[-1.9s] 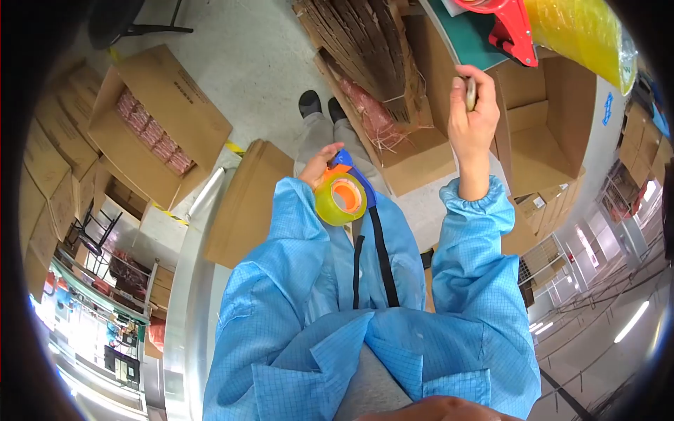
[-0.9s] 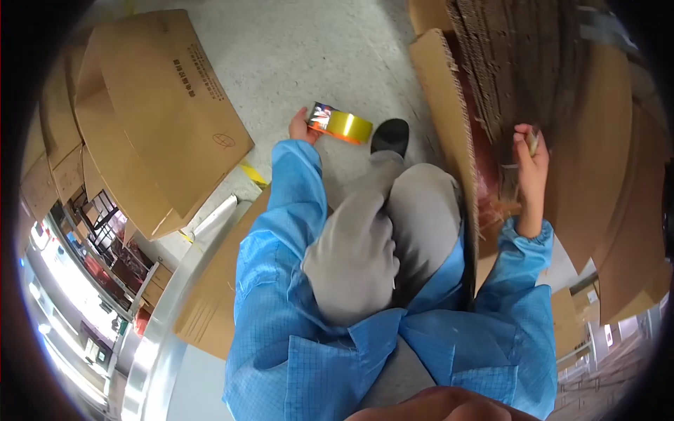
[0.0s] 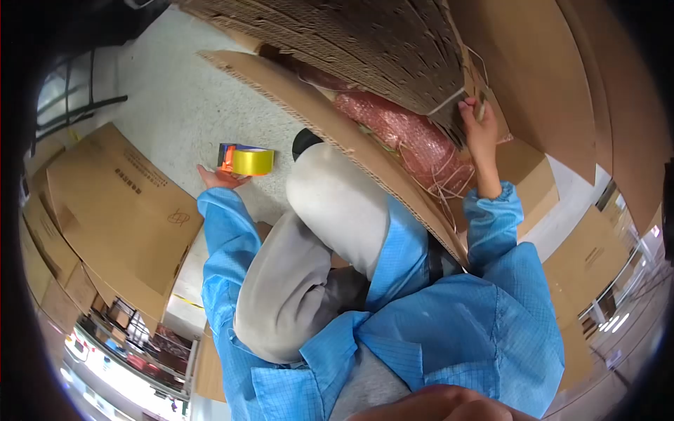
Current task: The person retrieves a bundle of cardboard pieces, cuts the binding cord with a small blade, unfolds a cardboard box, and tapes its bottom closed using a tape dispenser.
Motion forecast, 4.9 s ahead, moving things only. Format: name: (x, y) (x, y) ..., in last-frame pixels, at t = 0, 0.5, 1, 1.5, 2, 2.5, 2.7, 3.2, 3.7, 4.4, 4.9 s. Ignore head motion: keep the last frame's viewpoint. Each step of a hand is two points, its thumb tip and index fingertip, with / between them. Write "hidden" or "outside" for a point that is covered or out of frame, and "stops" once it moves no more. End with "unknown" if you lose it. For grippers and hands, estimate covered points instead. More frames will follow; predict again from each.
small blade: (481, 109) (462, 112) (482, 110) (464, 121) (460, 117) (460, 112) (456, 112) (466, 106) (535, 173) (525, 420) outside
bundle of cardboard pieces: (353, 47) (353, 47) (353, 47) (353, 47) (353, 47) (353, 47) (353, 47) (353, 36) (408, 62) (312, 21) (312, 21)
left hand: (201, 164)/(232, 159) (169, 104)/(197, 102) (463, 112)/(452, 93) (450, 121)/(446, 106) (447, 123)/(440, 111) (432, 119)/(437, 107) (426, 118)/(431, 106) (427, 118)/(437, 107) (408, 101)/(399, 94) (240, 169)/(220, 174) (241, 157)/(234, 156)
right hand: (464, 106)/(466, 103) (447, 106)/(446, 99) (469, 105)/(463, 94) (459, 122)/(457, 123) (449, 121)/(448, 131) (449, 119)/(452, 119) (446, 120)/(448, 118) (452, 123)/(452, 120) (519, 173)/(519, 173) outside unknown

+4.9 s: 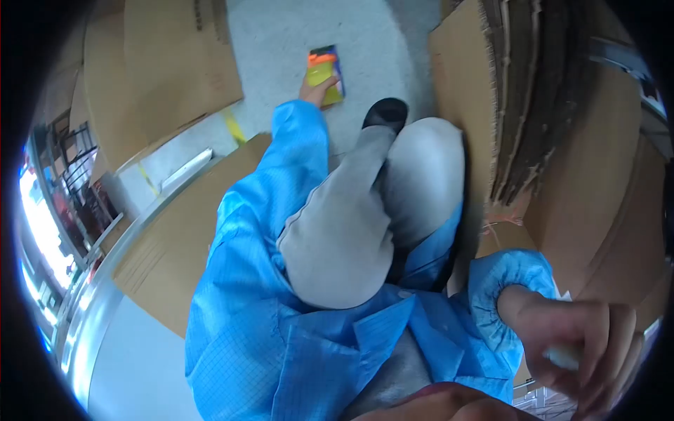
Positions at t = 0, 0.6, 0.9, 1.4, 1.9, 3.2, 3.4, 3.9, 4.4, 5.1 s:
blue and orange tape dispenser with yellowish tape: (324, 74) (247, 84) (114, 224) hidden hidden outside outside outside outside outside
left hand: (338, 77)/(324, 71) (239, 90)/(248, 88) (101, 258)/(119, 220) unknown

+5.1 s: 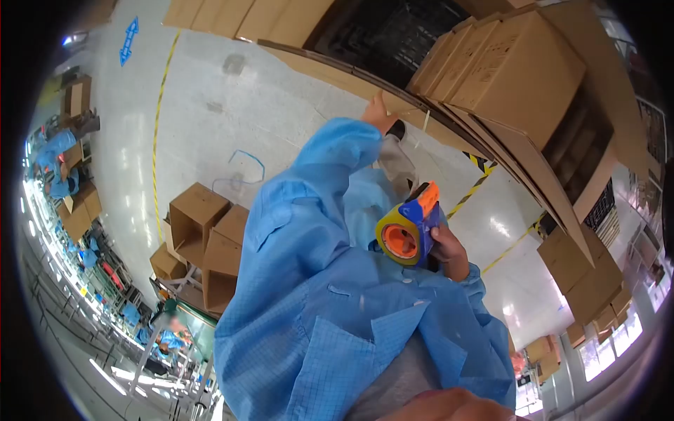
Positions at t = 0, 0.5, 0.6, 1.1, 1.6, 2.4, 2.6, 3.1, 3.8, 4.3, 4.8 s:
blue and orange tape dispenser with yellowish tape: (409, 226) (403, 183) (406, 174) (386, 103) (380, 117) (351, 136) (339, 146) (359, 121) (314, 240) (272, 208) (283, 168)
large brown cardboard box: (369, 89) (369, 89) (369, 89) (375, 105) (373, 124) (343, 142) (332, 170) (337, 217) (337, 212) (320, 193) (315, 196)
left hand: (395, 114)/(382, 91) (381, 113)/(383, 88) (377, 113)/(383, 90) (373, 122)/(374, 111) (354, 143)/(351, 135) (322, 187)/(322, 181) (321, 209)/(320, 204) (326, 247)/(322, 246) (331, 248)/(326, 250) (328, 267)/(326, 268) (312, 288)/(309, 285)
right hand: (434, 227)/(412, 216) (403, 191)/(398, 188) (406, 182)/(400, 181) (383, 113)/(391, 102) (375, 129)/(388, 113) (349, 150)/(354, 134) (343, 156)/(344, 136) (362, 131)/(364, 116) (329, 244)/(311, 233) (284, 212)/(274, 201) (279, 175)/(281, 166)

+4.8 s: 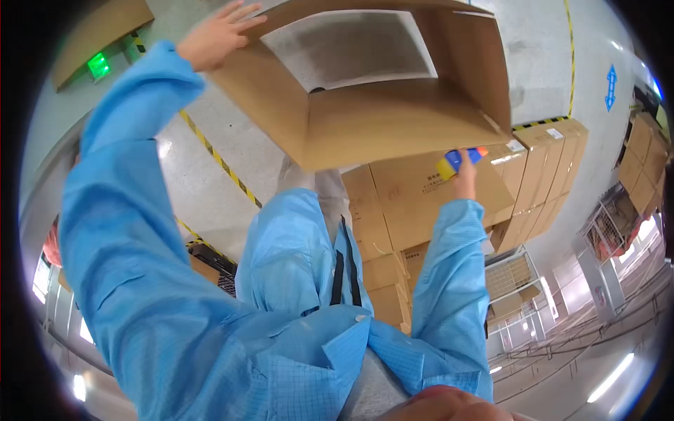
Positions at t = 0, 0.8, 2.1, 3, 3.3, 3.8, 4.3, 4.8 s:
blue and orange tape dispenser with yellowish tape: (461, 161) (512, 56) (447, 7) (367, 11) outside outside outside outside
large brown cardboard box: (369, 84) (374, 47) (334, 37) (337, 58) (319, 48) (309, 51) (328, 49) (307, 61)
left hand: (233, 49)/(245, 43) (233, 110)/(236, 93) (257, 62)/(255, 58) (285, 73)/(277, 63) (290, 68)/(274, 61) (400, 49)/(385, 40) (393, 38)/(376, 35) (388, 54)/(378, 45)
right hand: (459, 147)/(460, 148) (497, 59)/(511, 68) (426, 26)/(454, 14) (370, 27)/(371, 17) (367, 3)/outside (319, 2)/outside outside outside

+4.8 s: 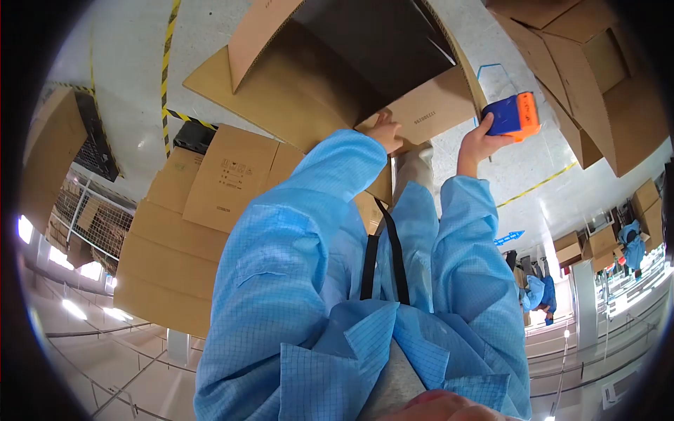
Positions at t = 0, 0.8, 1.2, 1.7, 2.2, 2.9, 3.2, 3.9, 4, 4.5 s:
blue and orange tape dispenser with yellowish tape: (512, 117) (472, 109) (448, 84) (440, 83) (451, 78) (374, 58) (370, 68) (368, 72) stops
large brown cardboard box: (342, 74) (354, 81) (349, 84) (391, 57) (390, 64) (382, 44) (372, 49) (380, 54) stops
left hand: (397, 138)/(400, 121) (308, 33)/(295, 15) (199, 31)/(192, 33) outside (316, 1)/outside outside (301, 7)/outside (302, 11)/outside (303, 9)/outside (346, 37)/(347, 39)
right hand: (489, 113)/(513, 124) (448, 108)/(473, 111) (434, 99)/(452, 89) (427, 102)/(441, 85) (450, 101)/(453, 79) (371, 62)/(377, 61) (366, 75)/(371, 69) (362, 79)/(368, 71) (362, 80)/(368, 73) (365, 83)/(372, 75)

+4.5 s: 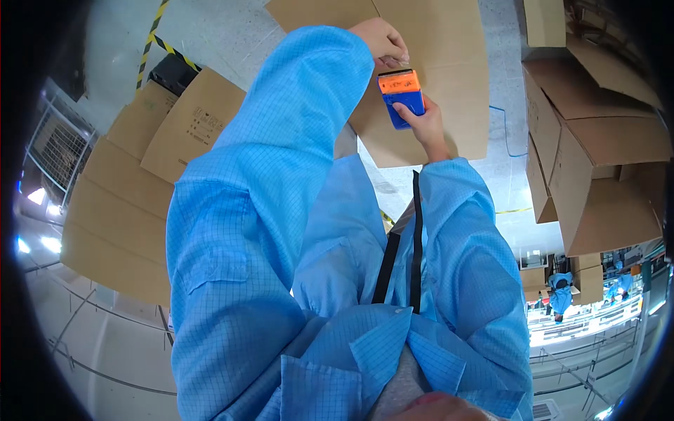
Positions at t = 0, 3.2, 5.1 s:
left hand: (407, 58)/(403, 57) outside unknown

